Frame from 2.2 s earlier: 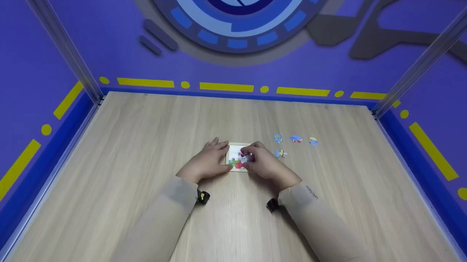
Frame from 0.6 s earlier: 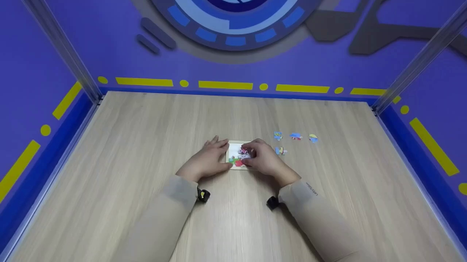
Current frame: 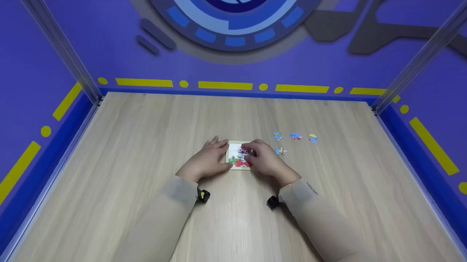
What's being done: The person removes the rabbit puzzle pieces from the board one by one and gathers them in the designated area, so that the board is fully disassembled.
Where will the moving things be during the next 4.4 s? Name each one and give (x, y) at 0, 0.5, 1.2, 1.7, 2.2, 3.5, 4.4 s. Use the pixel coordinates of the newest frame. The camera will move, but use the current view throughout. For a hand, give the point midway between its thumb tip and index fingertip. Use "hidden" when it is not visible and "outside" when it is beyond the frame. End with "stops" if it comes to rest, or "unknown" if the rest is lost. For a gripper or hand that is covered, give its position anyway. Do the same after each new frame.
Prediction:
rabbit face puzzle piece: (244, 152) (246, 151) (278, 152) (299, 154) (301, 152) hidden (300, 151)
right hand: (246, 154) (248, 153) (281, 153) (301, 154) (302, 151) (265, 138) (253, 155)

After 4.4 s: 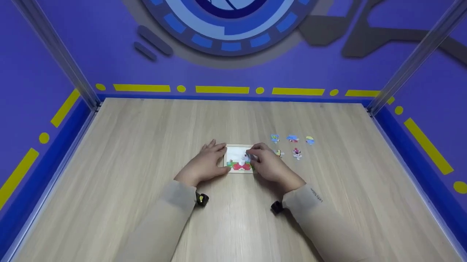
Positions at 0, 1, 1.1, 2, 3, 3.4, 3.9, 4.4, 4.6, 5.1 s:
white and lavender puzzle piece: (248, 158) (247, 158) (247, 158) (265, 150) (302, 150) (309, 149) (312, 153) stops
right hand: (251, 159) (250, 160) (250, 160) (268, 152) (305, 151) (313, 150) (316, 154) (315, 156) (315, 154) (284, 147)

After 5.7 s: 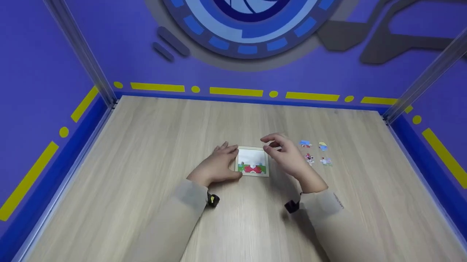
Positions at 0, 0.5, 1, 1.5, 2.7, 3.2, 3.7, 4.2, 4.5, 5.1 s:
mostly green corner puzzle piece: (242, 168) (242, 168) (242, 167) (241, 167) (242, 166) (242, 166) (247, 164) (265, 163) (278, 167) (292, 171)
right hand: (265, 147) (252, 161) (246, 167) (246, 169) (246, 168) (245, 169) (252, 164) (269, 164) (280, 169) (295, 172)

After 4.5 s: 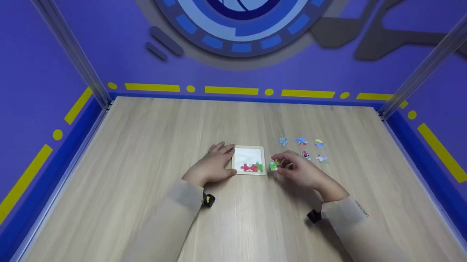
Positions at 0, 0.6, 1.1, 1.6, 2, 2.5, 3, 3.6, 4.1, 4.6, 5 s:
mostly green corner puzzle piece: (274, 165) (289, 168) stops
right hand: (276, 167) (292, 170) (291, 171) (289, 173) (286, 170) (265, 155) (255, 158) (253, 168) (251, 171) stops

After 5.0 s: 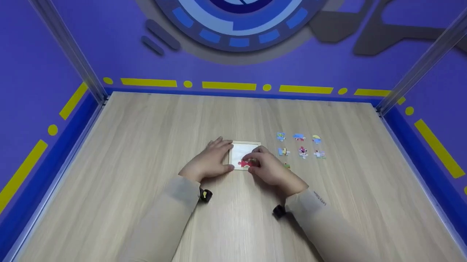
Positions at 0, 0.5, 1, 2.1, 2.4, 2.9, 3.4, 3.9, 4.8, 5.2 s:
red and white puzzle piece: (245, 164) (245, 163) (246, 163) (252, 162) (262, 163) (286, 168) (302, 167) (307, 168) hidden hidden
right hand: (248, 167) (249, 166) (248, 166) (256, 164) (266, 166) (288, 169) (303, 169) (308, 171) (296, 164) (277, 155)

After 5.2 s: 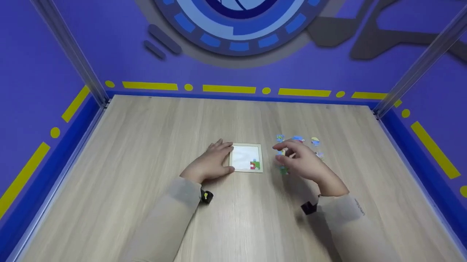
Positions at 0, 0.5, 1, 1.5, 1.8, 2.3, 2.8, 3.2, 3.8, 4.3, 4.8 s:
green and red corner puzzle piece: (255, 164) (255, 164) (255, 164) (254, 164) (255, 164) (256, 165) (256, 165) (257, 164) (256, 162) (262, 160) (290, 159)
right hand: (277, 156) (260, 150) (257, 156) (255, 162) (255, 165) (255, 169) (255, 169) (254, 169) (256, 164) (262, 162) (290, 160)

